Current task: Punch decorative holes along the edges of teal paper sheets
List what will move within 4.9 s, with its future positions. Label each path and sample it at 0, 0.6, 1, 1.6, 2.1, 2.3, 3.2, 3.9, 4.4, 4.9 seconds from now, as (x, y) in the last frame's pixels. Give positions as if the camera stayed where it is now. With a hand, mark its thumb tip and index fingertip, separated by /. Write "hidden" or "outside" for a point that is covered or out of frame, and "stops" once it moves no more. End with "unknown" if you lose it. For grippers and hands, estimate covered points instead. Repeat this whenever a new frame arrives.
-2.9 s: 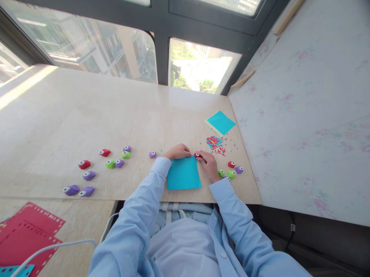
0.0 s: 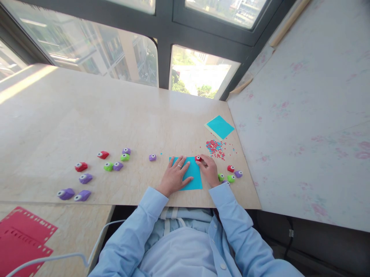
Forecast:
red craft punch: (198, 159) (198, 159) (197, 159) (197, 159) (197, 160) (197, 159) (199, 159) (215, 158) (222, 159) (222, 160)
thin black pen-like tool: (204, 162) (204, 162) hidden hidden hidden hidden hidden (219, 156) (229, 160) (200, 189)
right hand: (198, 161)/(197, 156) (197, 161)/(198, 155) (204, 156)/(206, 154) (197, 159)/(203, 158) (197, 160)/(201, 160) (198, 160)/(202, 160) (199, 154)/(203, 155) (217, 157)/(214, 157) (224, 159)/(221, 159) (195, 186)/(190, 187)

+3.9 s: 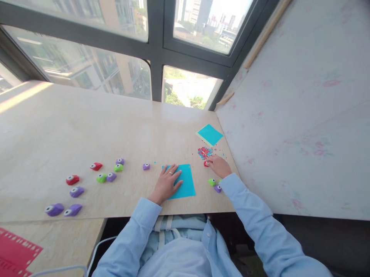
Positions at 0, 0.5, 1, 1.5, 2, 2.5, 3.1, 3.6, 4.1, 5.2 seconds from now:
purple craft punch: (146, 166) (146, 166) (146, 166) (150, 167) (157, 173) stops
thin black pen-like tool: (210, 162) (219, 165) (194, 195) (192, 195) hidden hidden hidden hidden (192, 164) (190, 167)
left hand: (181, 181)/(182, 172) (181, 180)/(182, 172) (168, 175)/(171, 171) (151, 168)/(152, 164) (159, 174)/(160, 169) stops
right hand: (208, 163)/(206, 163) (215, 164)/(212, 165) (188, 192)/(184, 193) (188, 191)/(183, 191) (183, 172)/(187, 164) (183, 172)/(185, 164) (188, 169)/(189, 164) (186, 168)/(186, 164) (189, 164)/(189, 160) (185, 168)/(183, 165)

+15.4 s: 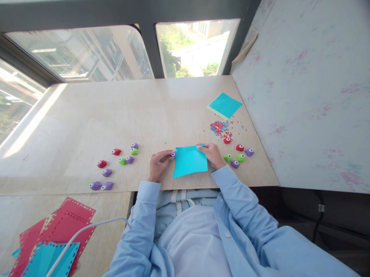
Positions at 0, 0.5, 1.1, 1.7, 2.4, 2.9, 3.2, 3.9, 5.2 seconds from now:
right hand: (198, 147)/(196, 146) (196, 148)/(194, 146) (194, 145)/(192, 143) (193, 148)/(191, 145) (192, 148)/(190, 145) (192, 149)/(194, 139) (195, 153)/(199, 139) (195, 149)/(195, 144) (195, 147)/(194, 146)

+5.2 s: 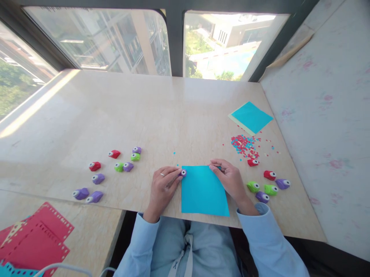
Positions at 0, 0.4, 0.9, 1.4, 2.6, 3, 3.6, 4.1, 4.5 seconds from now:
left hand: (180, 177)/(183, 171) (181, 178)/(183, 172) (181, 177)/(183, 171) (182, 177)/(184, 171) (186, 172)/(179, 176) (187, 175)/(181, 177) (188, 177)/(182, 177) (189, 177)/(179, 174) (187, 174)/(180, 174)

